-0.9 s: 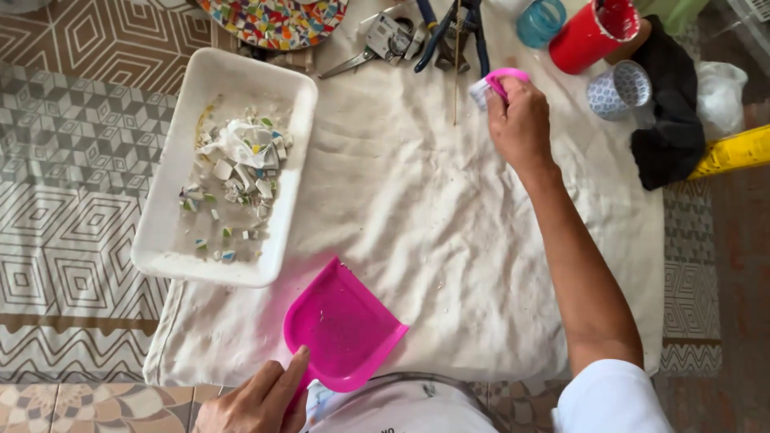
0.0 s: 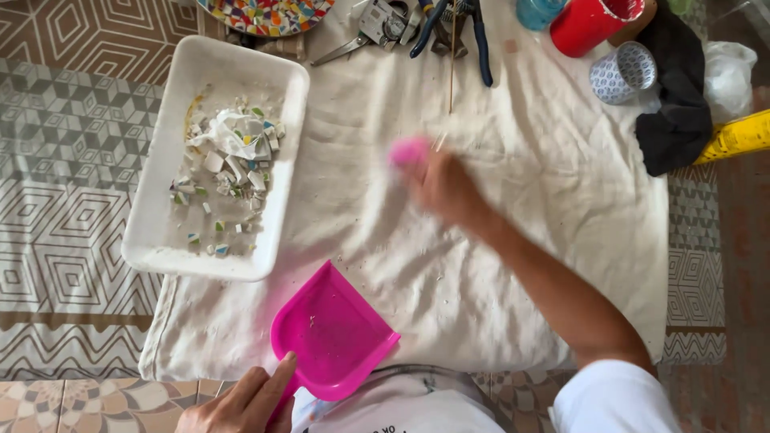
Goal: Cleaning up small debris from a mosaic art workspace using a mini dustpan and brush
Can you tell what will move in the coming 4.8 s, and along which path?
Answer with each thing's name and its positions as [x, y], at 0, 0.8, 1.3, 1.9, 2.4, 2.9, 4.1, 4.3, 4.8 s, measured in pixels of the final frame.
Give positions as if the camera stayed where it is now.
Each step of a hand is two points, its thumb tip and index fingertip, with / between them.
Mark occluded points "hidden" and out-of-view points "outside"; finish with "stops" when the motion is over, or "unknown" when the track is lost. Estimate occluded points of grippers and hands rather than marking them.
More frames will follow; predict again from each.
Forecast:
pink mini dustpan: [330, 336] [328, 336] [318, 332] [325, 325] [323, 335] [324, 340] [359, 355] [352, 370] [300, 352]
small pink hand brush: [408, 154] [439, 138] [458, 64] [382, 224] [438, 151] [378, 205] [501, 235] [397, 335] [366, 230]
left hand: [284, 385]/[289, 354] [281, 382]/[282, 352] [268, 380]/[274, 349] [293, 389]/[288, 346] [285, 398]/[285, 357] [288, 408]/[290, 366] [301, 400]/[324, 366] [302, 419]/[317, 383] [251, 426]/[258, 379]
right hand: [402, 167]/[396, 155] [436, 152]/[433, 155] [425, 82]/[432, 67] [354, 263]/[358, 243] [422, 151]/[434, 162] [358, 227]/[364, 221] [482, 241]/[482, 250] [389, 333]/[391, 332] [354, 243]/[360, 242]

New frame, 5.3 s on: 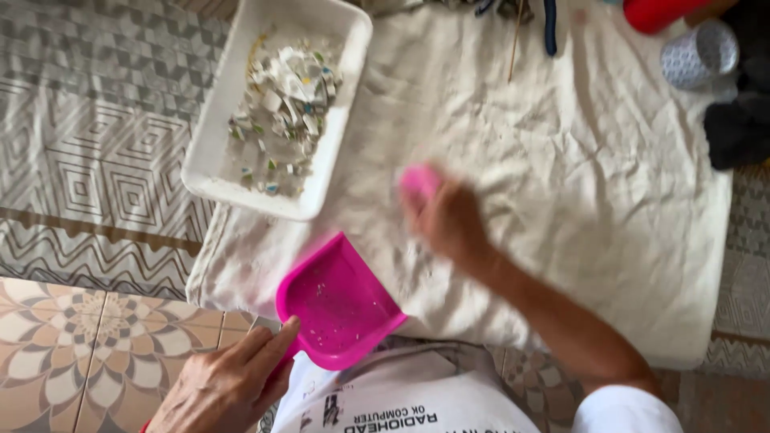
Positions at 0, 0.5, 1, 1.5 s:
pink mini dustpan: [336, 306] [236, 136] [240, 75] [247, 60]
small pink hand brush: [416, 183] [365, 77] [304, 72] [333, 75]
left hand: [286, 361]/[298, 317] [168, 187]/[180, 154] [197, 78]/[168, 97] [184, 95]/[165, 85]
right hand: [401, 187]/[407, 188] [363, 91]/[359, 100] [290, 76]/[276, 48] [333, 87]/[327, 68]

